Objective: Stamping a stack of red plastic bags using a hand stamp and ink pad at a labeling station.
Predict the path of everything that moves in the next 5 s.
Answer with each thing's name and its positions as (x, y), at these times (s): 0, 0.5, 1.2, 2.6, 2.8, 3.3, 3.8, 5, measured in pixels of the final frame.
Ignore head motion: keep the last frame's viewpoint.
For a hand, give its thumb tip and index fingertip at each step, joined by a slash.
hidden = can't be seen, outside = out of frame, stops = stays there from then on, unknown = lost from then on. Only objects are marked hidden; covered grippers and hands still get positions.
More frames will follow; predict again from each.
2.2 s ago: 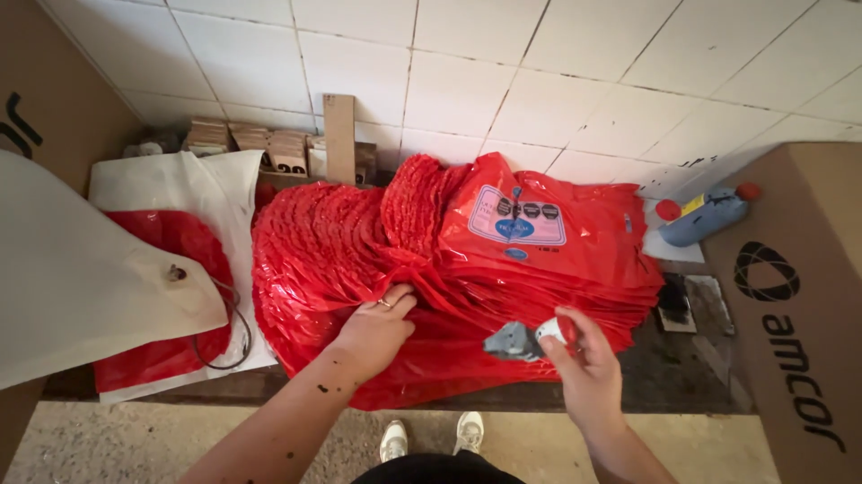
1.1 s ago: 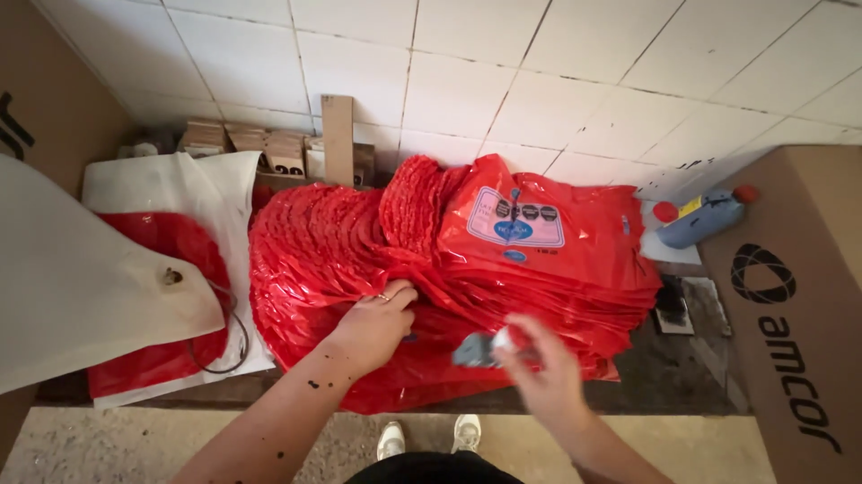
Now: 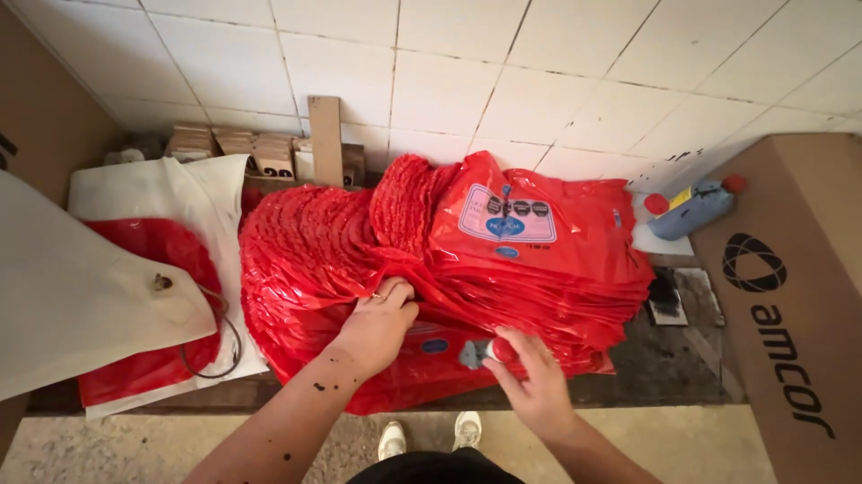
gray hand stamp with red and white knob: (485, 352) (501, 317) (494, 363) (698, 270) (688, 266) (713, 252) (495, 348) (466, 343)
stack of red plastic bags: (442, 274) (441, 274) (441, 275) (424, 272) (426, 274) (453, 272) (453, 276) (440, 273)
left hand: (398, 327)/(410, 318) (421, 380)/(427, 358) (434, 329)/(429, 336) (437, 362)/(432, 353) (438, 358)/(429, 352) (428, 361)/(448, 325) (433, 375)/(451, 319) (428, 381)/(430, 373)
right hand: (488, 364)/(498, 333) (511, 314)/(525, 284) (496, 374)/(506, 350) (708, 271)/(717, 253) (694, 268)/(702, 249) (722, 251)/(739, 235) (497, 360)/(501, 329) (462, 355)/(470, 323)

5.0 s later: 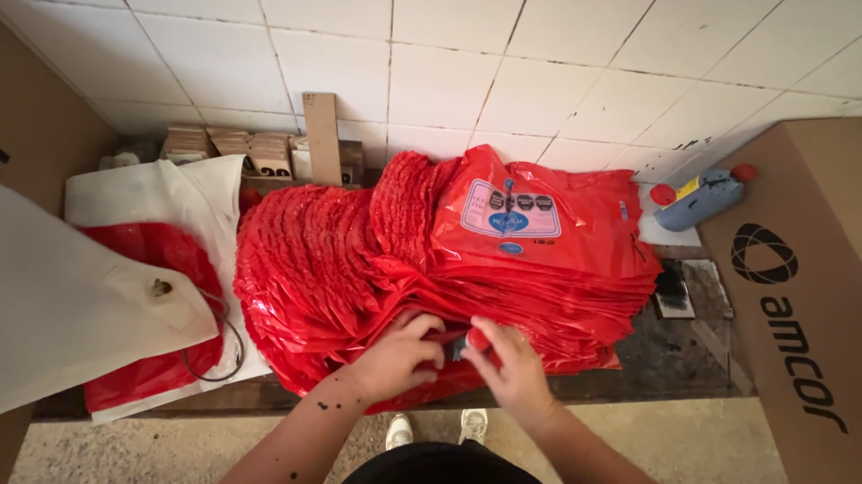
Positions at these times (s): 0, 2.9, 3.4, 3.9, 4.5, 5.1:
gray hand stamp with red and white knob: (470, 343) hidden hidden (510, 322) (478, 340) (667, 251)
stack of red plastic bags: (442, 272) (440, 259) (426, 244) (465, 271) (455, 272) (449, 271)
left hand: (434, 381)/(435, 372) (427, 355)/(431, 342) (429, 347)/(423, 336) (426, 355)/(422, 351) (421, 334)/(438, 304) (439, 367)/(436, 349)

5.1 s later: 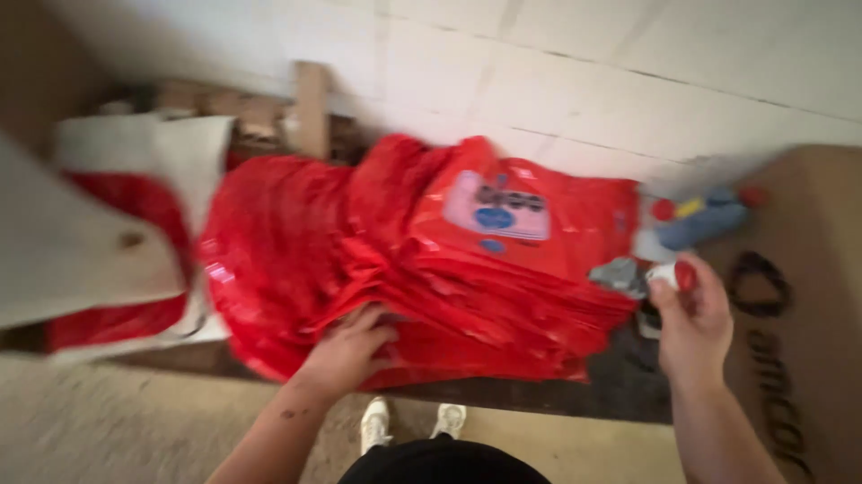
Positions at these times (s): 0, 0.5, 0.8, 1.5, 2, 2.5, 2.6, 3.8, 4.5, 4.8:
gray hand stamp with red and white knob: (642, 277) (689, 279) (681, 279) (453, 347) (452, 312) (444, 364) (429, 355) (440, 310) (417, 339) (451, 313)
left hand: (392, 362)/(392, 343) (393, 349)/(390, 343) (388, 347)/(393, 339) (397, 319)/(405, 295) (380, 357)/(387, 336) (398, 319)/(391, 323) (398, 312)/(392, 316) (378, 363)/(391, 337) (391, 320)/(394, 324) (383, 355)/(385, 338)
right hand: (656, 282)/(680, 257) (693, 284)/(707, 262) (687, 282)/(703, 262) (458, 358)/(466, 325) (462, 321)/(474, 287) (448, 375)/(458, 342) (431, 369)/(442, 339) (450, 313)/(461, 282) (418, 346)/(428, 320) (462, 313)/(478, 283)

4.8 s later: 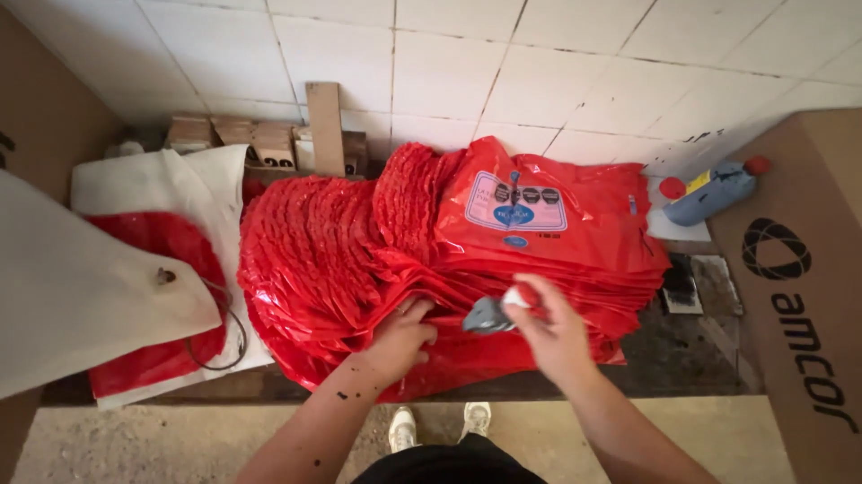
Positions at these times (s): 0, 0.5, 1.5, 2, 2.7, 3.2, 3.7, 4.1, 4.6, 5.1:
gray hand stamp with red and white knob: (498, 309) (470, 334) (714, 255) (706, 244) (479, 331) (510, 304) (462, 338) (530, 319) (462, 328) (497, 352)
left hand: (428, 359)/(429, 342) (435, 326)/(437, 326) (431, 345)/(434, 337) (427, 339)/(425, 333) (424, 342)/(436, 302) (425, 352)/(428, 340) (431, 321)/(432, 318) (418, 339)/(428, 324) (426, 346)/(431, 338) (430, 333)/(431, 322)
right hand: (510, 308)/(521, 276) (468, 343)/(477, 317) (725, 258)/(736, 235) (717, 243)/(732, 224) (482, 346)/(487, 313) (519, 312)/(533, 276) (462, 348)/(471, 320) (540, 325)/(552, 294) (461, 332)/(469, 302) (500, 358)/(511, 322)

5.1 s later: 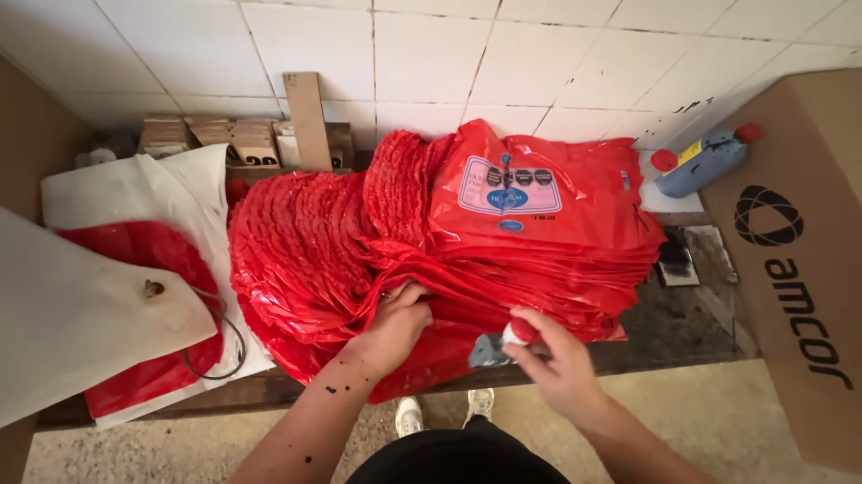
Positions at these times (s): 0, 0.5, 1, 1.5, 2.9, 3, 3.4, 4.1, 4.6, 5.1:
gray hand stamp with red and white knob: (502, 343) (471, 321) (512, 336) (494, 300) (725, 205) (729, 212) (498, 332) (528, 317) (478, 309) (472, 330)
stack of red plastic bags: (438, 255) (440, 255) (439, 260) (439, 254) (454, 255) (454, 253) (457, 253) (449, 257) stops
left hand: (433, 327)/(433, 316) (437, 338)/(437, 329) (431, 310)/(429, 315) (457, 372)/(457, 355) (443, 332)/(439, 315) (438, 339)/(438, 313) (425, 336)/(446, 294) (429, 313)/(434, 315) (425, 355)/(438, 333) (429, 305)/(430, 307)
right hand: (506, 348)/(515, 311) (467, 326)/(474, 295) (523, 340)/(527, 307) (505, 302)/(509, 270) (740, 203)/(760, 184) (742, 212)/(759, 192) (501, 346)/(503, 313) (536, 324)/(545, 292) (481, 315)/(486, 285) (474, 341)/(481, 312)

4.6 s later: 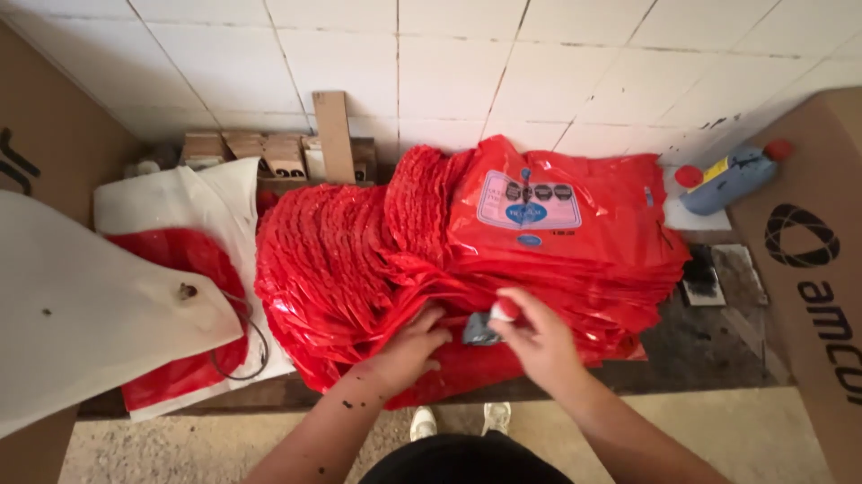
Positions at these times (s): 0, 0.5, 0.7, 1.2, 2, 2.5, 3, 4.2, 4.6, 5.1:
gray hand stamp with red and white knob: (492, 321) (485, 342) (484, 322) (497, 347) (537, 344) (487, 317) (747, 252) (753, 243) (513, 343) (504, 312)
stack of red plastic bags: (462, 269) (461, 268) (461, 266) (456, 267) (455, 264) (456, 266) (441, 269) (468, 274) stops
left hand: (438, 365)/(452, 343) (444, 315)/(445, 317) (438, 357)/(447, 346) (445, 320)/(438, 330) (447, 320)/(451, 321) (471, 366)/(469, 358) (440, 363)/(444, 341) (429, 335)/(431, 335) (408, 318)/(423, 303) (433, 360)/(440, 342)
right hand: (495, 328)/(501, 297) (487, 353)/(495, 324) (484, 328)/(489, 298) (505, 353)/(508, 326) (545, 347)/(549, 318) (486, 325)/(491, 296) (757, 257)/(784, 234) (773, 238)/(786, 221) (520, 354)/(521, 322) (515, 316)/(522, 283)

